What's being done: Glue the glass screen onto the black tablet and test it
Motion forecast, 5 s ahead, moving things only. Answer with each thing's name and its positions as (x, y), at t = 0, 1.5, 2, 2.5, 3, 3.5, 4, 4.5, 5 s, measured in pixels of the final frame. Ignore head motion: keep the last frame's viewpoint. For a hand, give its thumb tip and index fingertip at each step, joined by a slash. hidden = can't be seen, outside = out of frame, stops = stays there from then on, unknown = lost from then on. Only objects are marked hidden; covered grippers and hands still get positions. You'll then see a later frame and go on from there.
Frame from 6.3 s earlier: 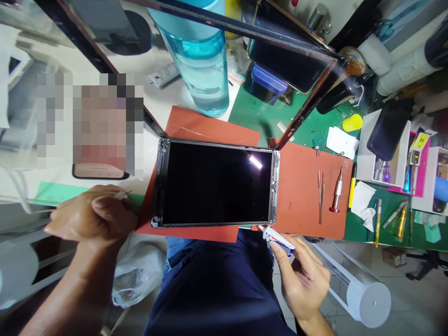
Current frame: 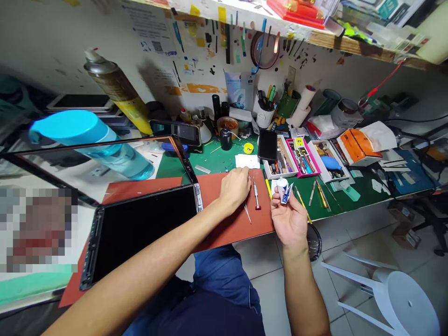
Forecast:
white and blue glue tube: (283, 190) (284, 173) (281, 157) (246, 156) (234, 150) (228, 145) (210, 144) (202, 146) (198, 149)
left hand: (246, 177)/(248, 178) outside/(145, 335) unknown
right hand: (286, 190)/(285, 187) (290, 172)/(286, 169) (289, 155)/(279, 156) (254, 155)/(241, 156) (242, 148)/(229, 151) (235, 143)/(224, 143) (221, 141)/(199, 144) (212, 142)/(193, 145) (204, 148)/(192, 149)

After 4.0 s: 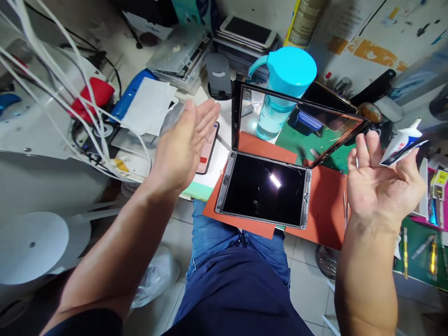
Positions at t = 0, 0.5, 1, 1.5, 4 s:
black-bordered glass screen: (290, 127) (290, 127) (288, 131) (284, 130) (265, 190)
white and blue glue tube: (402, 146) (393, 144) (394, 148) (393, 152) (354, 225)
left hand: (189, 99)/(218, 104) (205, 100)/(234, 103) (208, 103)/(234, 107) (206, 108)/(230, 112) unknown
right hand: (417, 148)/(395, 142) (409, 146)/(387, 140) (405, 151)/(389, 145) (408, 152)/(387, 145) (366, 227)/(350, 212)

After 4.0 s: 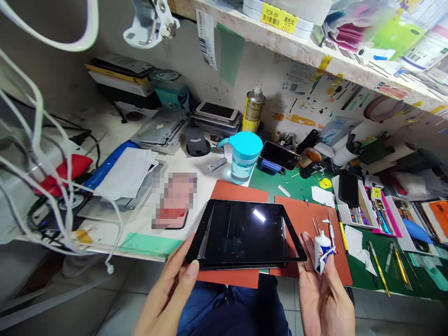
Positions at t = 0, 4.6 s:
white and blue glue tube: (323, 252) (315, 264)
right hand: (330, 252)/(318, 239) (316, 261)/(311, 248)

